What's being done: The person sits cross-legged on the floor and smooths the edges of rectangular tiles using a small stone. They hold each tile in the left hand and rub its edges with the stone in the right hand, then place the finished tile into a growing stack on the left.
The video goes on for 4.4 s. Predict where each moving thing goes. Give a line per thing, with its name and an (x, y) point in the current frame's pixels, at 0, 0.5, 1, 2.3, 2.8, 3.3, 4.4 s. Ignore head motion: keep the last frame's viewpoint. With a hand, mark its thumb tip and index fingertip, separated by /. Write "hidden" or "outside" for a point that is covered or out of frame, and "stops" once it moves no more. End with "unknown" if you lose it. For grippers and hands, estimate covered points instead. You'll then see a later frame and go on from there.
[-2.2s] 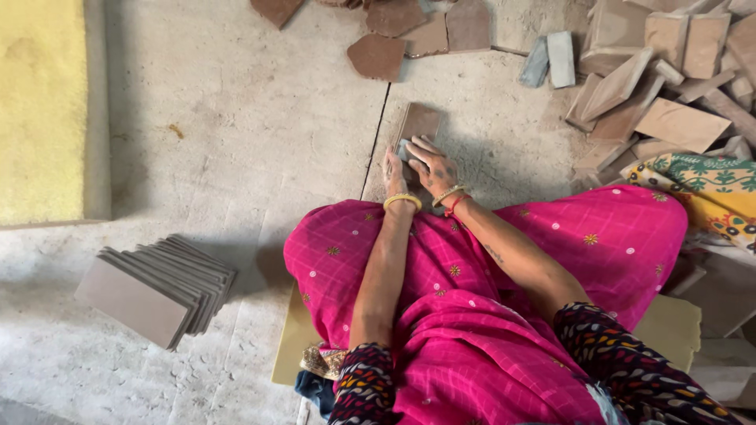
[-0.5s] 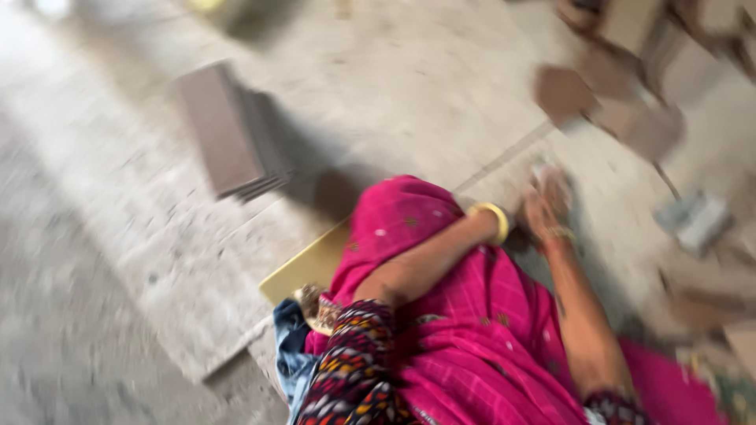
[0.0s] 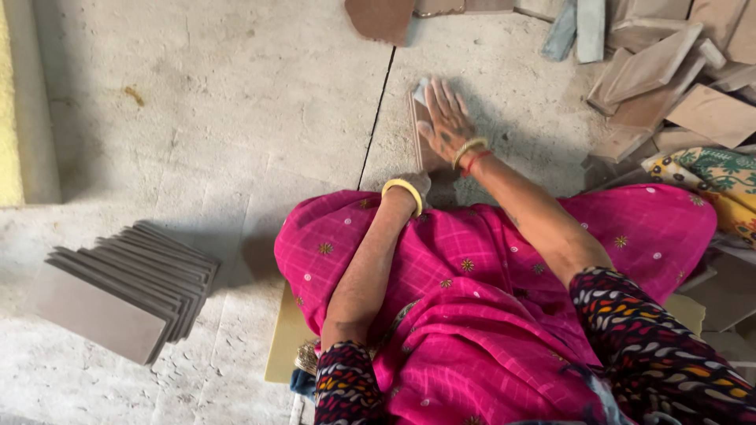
small blue-grey smoothing stone: (426, 97) (451, 94) (454, 88) (430, 94) (422, 157) (415, 125) (449, 148)
left hand: (421, 206)/(419, 184) (428, 203)/(426, 186) (427, 203)/(428, 190) (445, 219)/(447, 204) (448, 219)/(452, 207) (447, 213)/(451, 203) (457, 226)/(456, 213)
right hand: (417, 123)/(429, 83) (423, 135)/(444, 96) (448, 100)/(454, 72) (422, 147)/(431, 103) (433, 178)/(418, 148) (421, 157)/(414, 116) (435, 183)/(448, 137)

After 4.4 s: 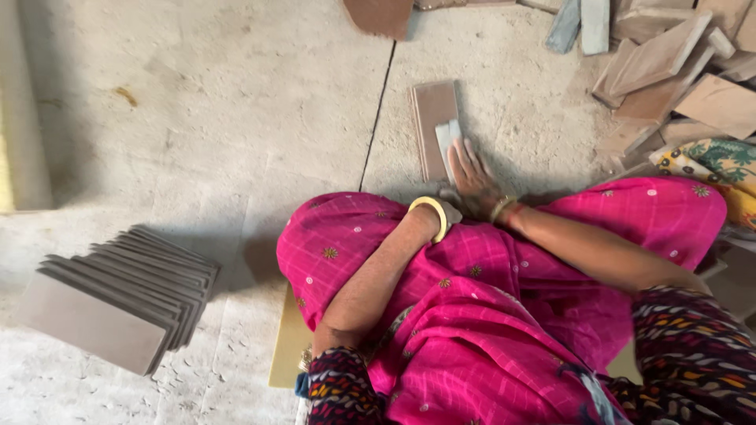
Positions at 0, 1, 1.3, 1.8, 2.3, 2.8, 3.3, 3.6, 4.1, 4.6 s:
small bunch of brown rectangular tiles: (437, 131) (430, 120) (425, 116) (415, 118) (430, 133) (425, 137) (425, 137) (427, 144) (420, 145) (434, 135)
small blue-grey smoothing stone: (450, 145) (421, 161) (423, 160) (439, 139) (444, 130) (416, 146) (410, 145) (408, 111) (409, 119) (439, 100)
left hand: (459, 224)/(457, 211) (393, 149)/(390, 133) (424, 124)/(454, 114) (413, 144)/(382, 95) (421, 174)/(399, 134) (425, 182)/(392, 141) (421, 189)/(410, 179) (408, 194)/(397, 182) (400, 187)/(394, 179) (420, 192)/(418, 184)
right hand: (436, 181)/(448, 134) (436, 203)/(421, 164) (433, 196)/(423, 163) (468, 145)/(451, 129) (438, 163)/(442, 140) (424, 176)/(421, 142) (410, 172)/(409, 132) (409, 142)/(406, 108) (404, 137)/(402, 99) (417, 134)/(442, 90)

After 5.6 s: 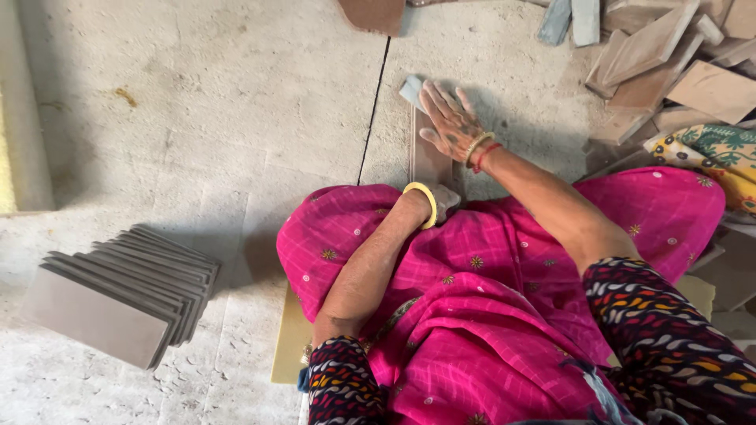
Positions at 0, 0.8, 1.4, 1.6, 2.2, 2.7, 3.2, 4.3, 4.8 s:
small bunch of brown rectangular tiles: (432, 148) (431, 145) (429, 140) (431, 133) (411, 131) (414, 138) (428, 139) (451, 139) (452, 138)
small blue-grey smoothing stone: (417, 94) (406, 95) (430, 92) (409, 158) (404, 108) (433, 122) (448, 124) (499, 111) (479, 120)
left hand: (436, 218)/(446, 209) (446, 206)/(452, 199) (442, 212)/(452, 202) (437, 211)/(453, 202) (412, 98)/(404, 82) (427, 114)/(411, 104) (433, 118)/(416, 116) (450, 146)/(444, 128) (452, 150)/(447, 133)
right hand: (418, 140)/(420, 96) (398, 135)/(415, 86) (411, 135)/(429, 91) (414, 175)/(396, 143) (410, 157)/(407, 117) (433, 146)/(439, 111) (441, 134)/(456, 99) (513, 123)/(501, 103) (483, 139)/(485, 101)

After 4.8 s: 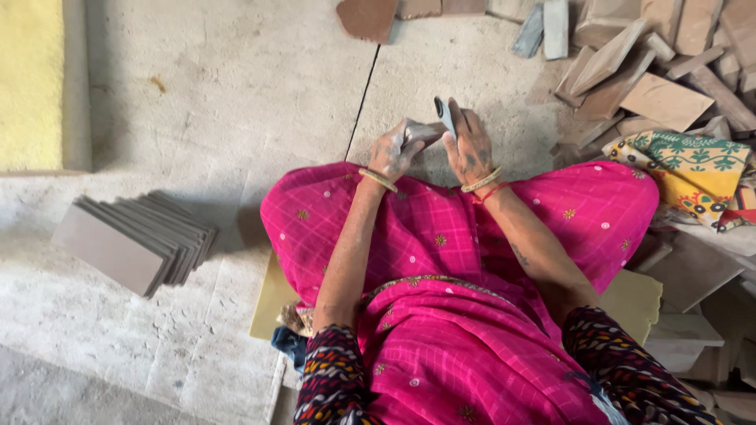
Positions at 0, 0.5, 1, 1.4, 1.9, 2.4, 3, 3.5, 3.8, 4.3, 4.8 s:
small bunch of brown rectangular tiles: (423, 132) (425, 139) (424, 133) (420, 141) (404, 131) (381, 149) (392, 144) (395, 147) (391, 145) (421, 139) (385, 151)
small blue-grey smoothing stone: (446, 117) (429, 125) (433, 116) (423, 127) (429, 110) (401, 133) (431, 128) (374, 138) (429, 124) (451, 105) (381, 135)
left hand: (423, 143)/(418, 127) (425, 146)/(420, 140) (430, 139)/(426, 131) (433, 138)/(431, 131) (413, 141)/(405, 131) (389, 163)/(382, 146) (387, 158)/(377, 146) (385, 162)/(379, 149) (386, 157)/(378, 141) (409, 168)/(404, 129) (402, 159)/(400, 143)
right hand: (447, 133)/(454, 101) (428, 140)/(437, 103) (430, 130)/(436, 95) (429, 141)/(434, 105) (429, 123)/(426, 97) (399, 139)/(392, 115) (433, 134)/(426, 123) (377, 150)/(375, 120) (424, 130)/(421, 112) (454, 115)/(454, 94) (399, 134)/(387, 111)

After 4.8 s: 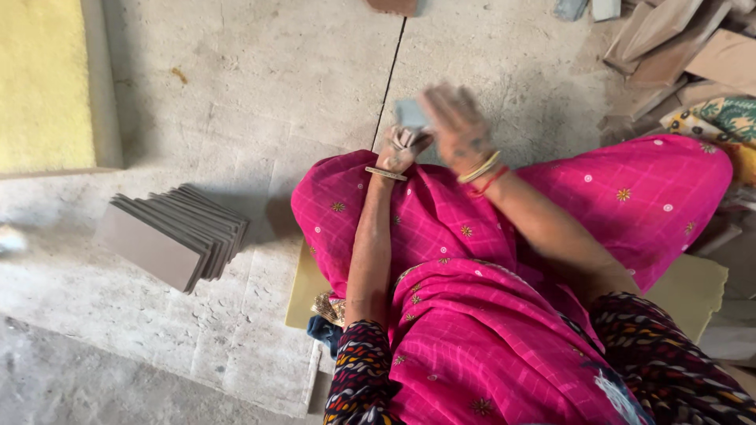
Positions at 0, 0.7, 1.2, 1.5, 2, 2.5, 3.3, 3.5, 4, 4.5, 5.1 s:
small bunch of brown rectangular tiles: (416, 132) (426, 117) (428, 111) (424, 114) (424, 114) (428, 114) (432, 114) (426, 115) (431, 115) (412, 122) (415, 128)
small blue-grey smoothing stone: (415, 114) (487, 94) (451, 116) (452, 109) (414, 134) (485, 102) (455, 114) (411, 133) (485, 104) (416, 112) (433, 119)
left hand: (435, 139)/(431, 122) (440, 136)/(429, 111) (440, 128)/(435, 107) (442, 128)/(436, 107) (411, 108)/(430, 99) (440, 124)/(434, 104) (441, 127)/(439, 108) (431, 121)/(437, 104) (433, 114)/(430, 92) (412, 130)/(409, 110) (403, 135)/(399, 122)
right hand: (433, 113)/(421, 88) (497, 110)/(494, 90) (470, 114)/(460, 106) (467, 113)/(459, 104) (438, 129)/(427, 125) (493, 101)/(492, 99) (473, 110)/(465, 104) (427, 131)/(427, 123) (485, 109)/(489, 107) (422, 117)/(425, 115) (451, 121)/(446, 120)

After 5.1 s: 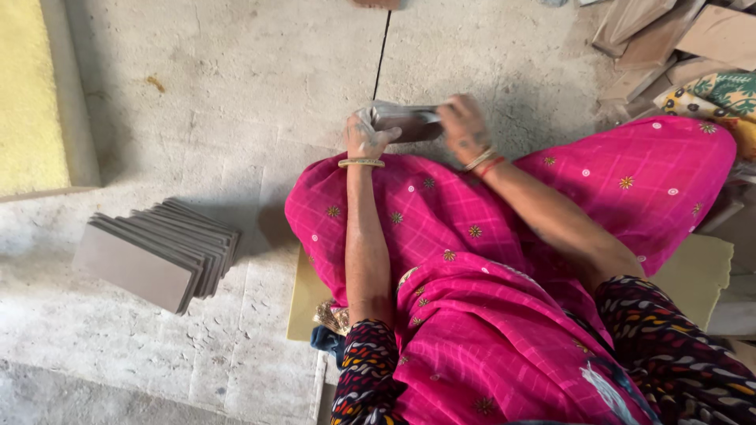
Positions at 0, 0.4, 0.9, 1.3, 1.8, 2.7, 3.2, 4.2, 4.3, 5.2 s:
small bunch of brown rectangular tiles: (406, 123) (405, 122) (412, 119) (402, 119) (383, 131) (448, 98) (461, 102) (459, 110) (455, 107) (448, 105)
small blue-grey smoothing stone: (425, 112) (414, 111) (375, 123) (460, 114) (448, 120) (474, 100) (512, 94) (439, 122) (432, 124) (430, 118)
left hand: (395, 131)/(390, 118) (399, 128)/(395, 108) (383, 116)/(389, 106) (386, 125)/(378, 103) (427, 133)/(428, 99) (452, 107)/(451, 94) (463, 114)/(456, 97) (453, 113)/(448, 103) (454, 110)/(445, 105) (444, 116)/(439, 105)
right hand: (443, 113)/(438, 113) (435, 111)/(433, 112) (390, 117)/(385, 115) (460, 113)/(465, 102) (457, 121)/(450, 110) (488, 97)/(484, 94) (526, 96)/(522, 88) (456, 110)/(445, 93) (442, 116)/(433, 99) (446, 110)/(436, 88)

